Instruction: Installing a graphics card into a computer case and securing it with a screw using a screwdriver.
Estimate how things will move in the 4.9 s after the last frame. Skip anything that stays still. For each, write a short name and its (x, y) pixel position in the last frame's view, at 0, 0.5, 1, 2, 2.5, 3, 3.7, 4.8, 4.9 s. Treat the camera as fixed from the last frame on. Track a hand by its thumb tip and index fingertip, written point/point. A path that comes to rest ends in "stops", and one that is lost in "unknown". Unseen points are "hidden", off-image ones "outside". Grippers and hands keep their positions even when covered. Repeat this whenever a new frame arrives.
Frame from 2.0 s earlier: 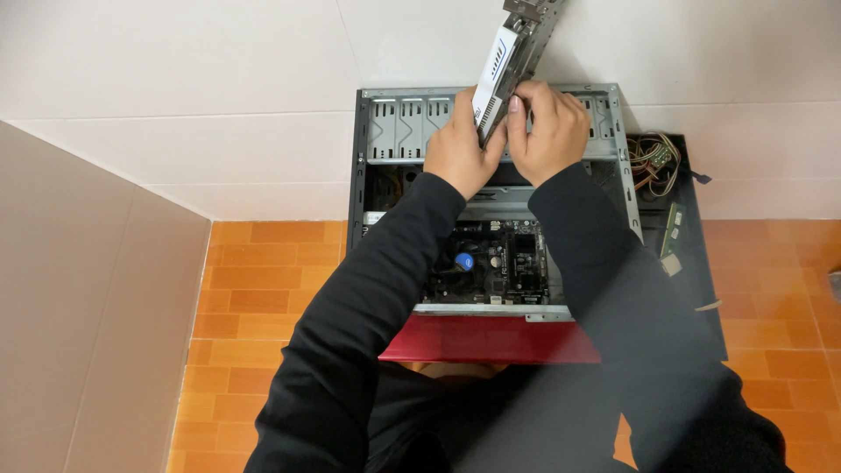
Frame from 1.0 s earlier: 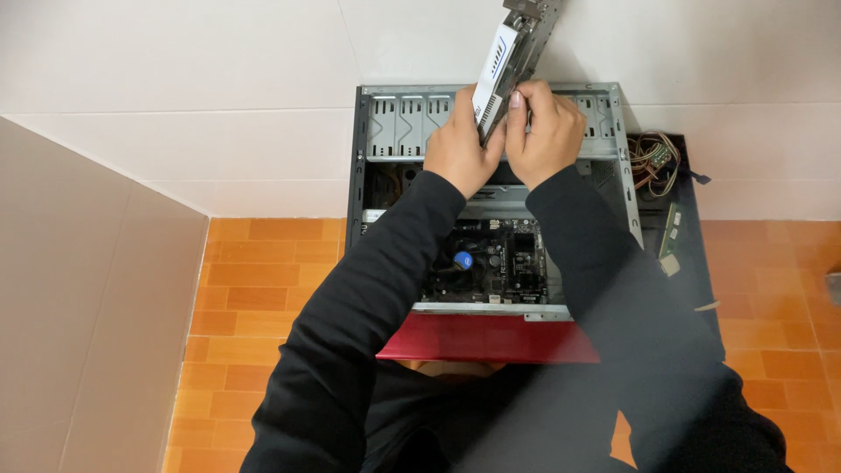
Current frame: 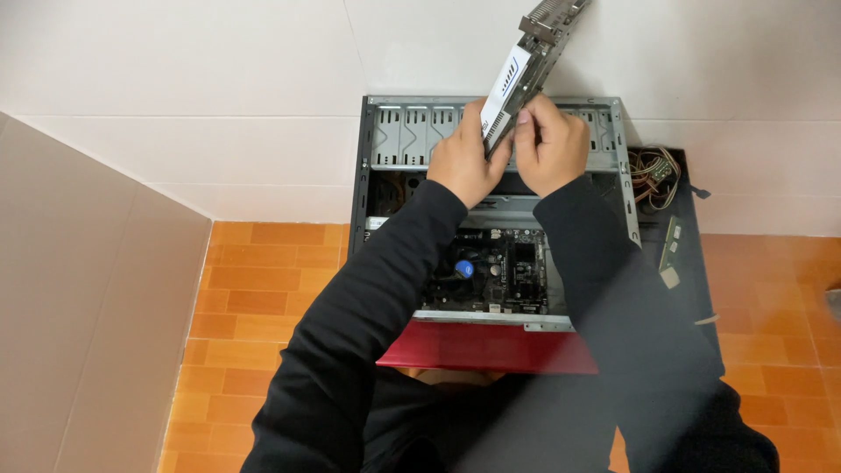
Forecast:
graphics card with white shroud: (522, 76) (523, 77) (524, 79) (521, 78) (522, 78) (524, 77) (521, 74) (507, 190) (506, 191)
left hand: (509, 137)/(490, 105) (512, 134)/(492, 106) (513, 134)/(493, 104) (506, 138)/(486, 100) (506, 138)/(486, 101) (508, 138)/(489, 101) (505, 129)/(487, 91) (481, 200)/(496, 184) (480, 201)/(498, 185)
right hand: (531, 112)/(521, 135) (534, 103)/(521, 134) (535, 103)/(522, 135) (530, 115)/(524, 119) (531, 113)/(521, 121) (532, 115)/(521, 121) (568, 103)/(548, 116) (578, 78)/(565, 56) (535, 107)/(523, 99)

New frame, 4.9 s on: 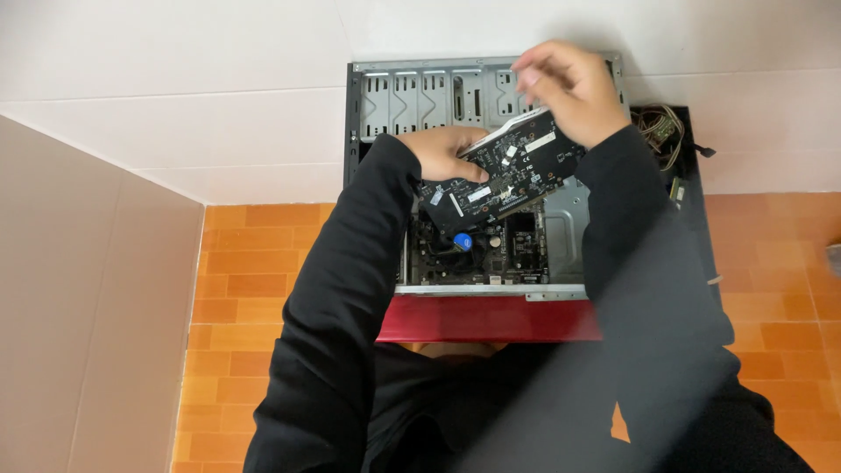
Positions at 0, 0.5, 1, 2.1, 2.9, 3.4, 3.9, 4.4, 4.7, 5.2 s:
graphics card with white shroud: (502, 168) (506, 163) (498, 154) (504, 171) (518, 178) (527, 182) (549, 198) (550, 193) (547, 193) (546, 200)
left hand: (476, 179)/(493, 162) (474, 171)/(491, 158) (466, 161)/(487, 146) (493, 190)/(497, 154) (476, 181)/(494, 151) (498, 185)/(527, 160) (520, 191)/(558, 174) (541, 174)/(557, 156) (511, 206)/(504, 216) (490, 210)/(489, 220)
right hand: (530, 78)/(517, 69) (582, 44)/(573, 26) (699, 93)/(690, 11) (503, 196)/(514, 161) (517, 115)/(507, 94) (544, 205)/(555, 174) (559, 213)/(575, 194) (545, 210)/(575, 205) (539, 209)/(564, 207) (533, 216)/(565, 214)

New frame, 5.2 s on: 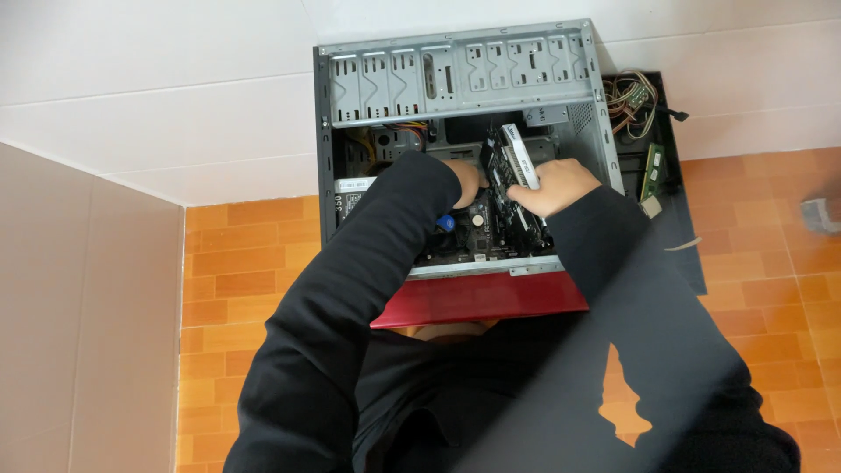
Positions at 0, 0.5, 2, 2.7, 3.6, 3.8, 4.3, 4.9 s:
left hand: (467, 190)/(467, 201) (496, 150)/(480, 148) (533, 142)/(500, 134) (535, 144)/(501, 127) (529, 155)/(500, 120) (527, 156)/(500, 121) (527, 154)/(498, 120) (526, 155)/(499, 129)
right hand: (506, 192)/(540, 187) (502, 197)/(538, 207) (513, 185)/(536, 160) (505, 194)/(536, 143) (512, 199)/(535, 144) (510, 197)/(534, 148) (513, 195)/(534, 145) (510, 194)/(526, 155)

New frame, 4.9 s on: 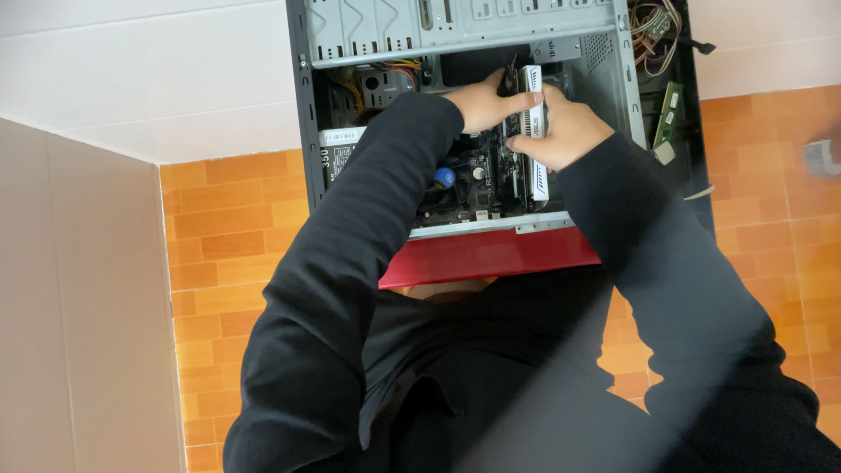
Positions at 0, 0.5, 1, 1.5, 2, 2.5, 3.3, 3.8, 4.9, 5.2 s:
graphics card with white shroud: (534, 134) (532, 135) (531, 136) (534, 135) (532, 139) (528, 143) (529, 142) (523, 143) (516, 140) (512, 135)
left hand: (535, 98)/(505, 72) (535, 100)/(508, 73) (533, 104)/(502, 69) (534, 101)/(508, 75) (532, 106)/(505, 74) (531, 113)/(503, 76) (531, 113)/(502, 77) (529, 114)/(491, 72) (518, 109)/(481, 72) (521, 174)/(527, 116)
right hand: (518, 144)/(535, 99) (517, 146)/(538, 99) (514, 148)/(547, 85) (520, 147)/(538, 85) (514, 154)/(542, 91) (507, 160)/(540, 102) (513, 162)/(537, 102) (509, 163)/(535, 110) (502, 159)/(523, 90) (500, 160)/(512, 123)

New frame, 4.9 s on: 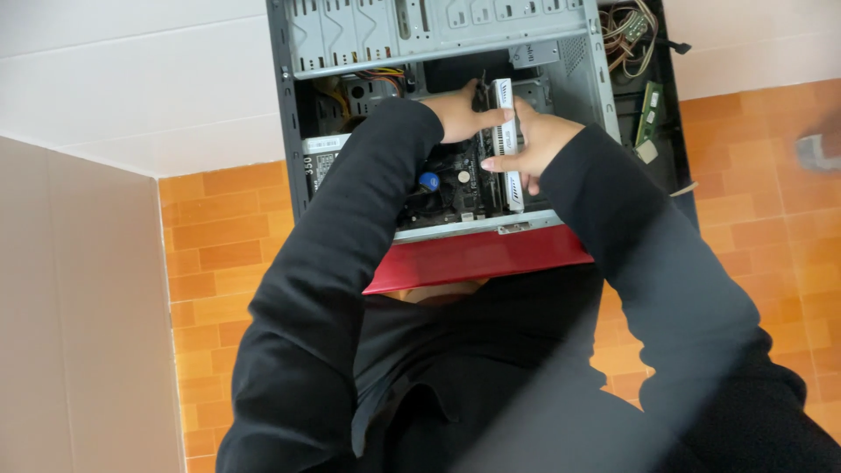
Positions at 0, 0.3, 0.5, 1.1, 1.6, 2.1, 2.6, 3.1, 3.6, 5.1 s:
left hand: (506, 116)/(470, 80) (509, 180)/(513, 122) (509, 253)/(508, 203) (508, 233)/(501, 218) (504, 221)/(501, 217) (507, 219)/(498, 221) (513, 220)/(506, 209) (513, 220)/(509, 202) (510, 222)/(513, 203) (498, 226)/(502, 216)
right hand: (492, 165)/(511, 97) (490, 166)/(501, 130) (482, 159)/(505, 132) (489, 164)/(519, 122) (490, 159)/(515, 123) (556, 242)/(564, 260) (465, 303)/(457, 300) (455, 302)/(448, 300) (763, 137)/(742, 130) (650, 137)/(652, 111)

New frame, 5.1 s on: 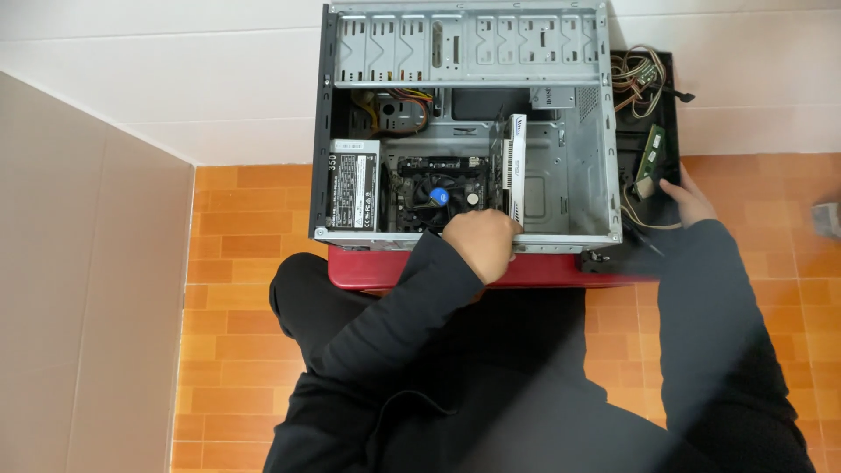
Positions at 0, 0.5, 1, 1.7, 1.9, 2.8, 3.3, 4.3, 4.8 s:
black-handled screwdriver: (637, 236) (637, 236) (637, 236) (640, 227) (641, 225) (674, 246) (632, 263) (645, 272) (582, 280)
small silver screw: hidden hidden hidden hidden hidden hidden (600, 262) (615, 259) (547, 273)
right hand: (666, 184)/(671, 158) (668, 176)/(671, 160) (702, 179)/(711, 158) (624, 229)/(629, 213) (617, 234)/(623, 207) (643, 244)/(644, 235) (614, 270)/(612, 261) (619, 269)/(620, 259) (555, 273)/(547, 270)

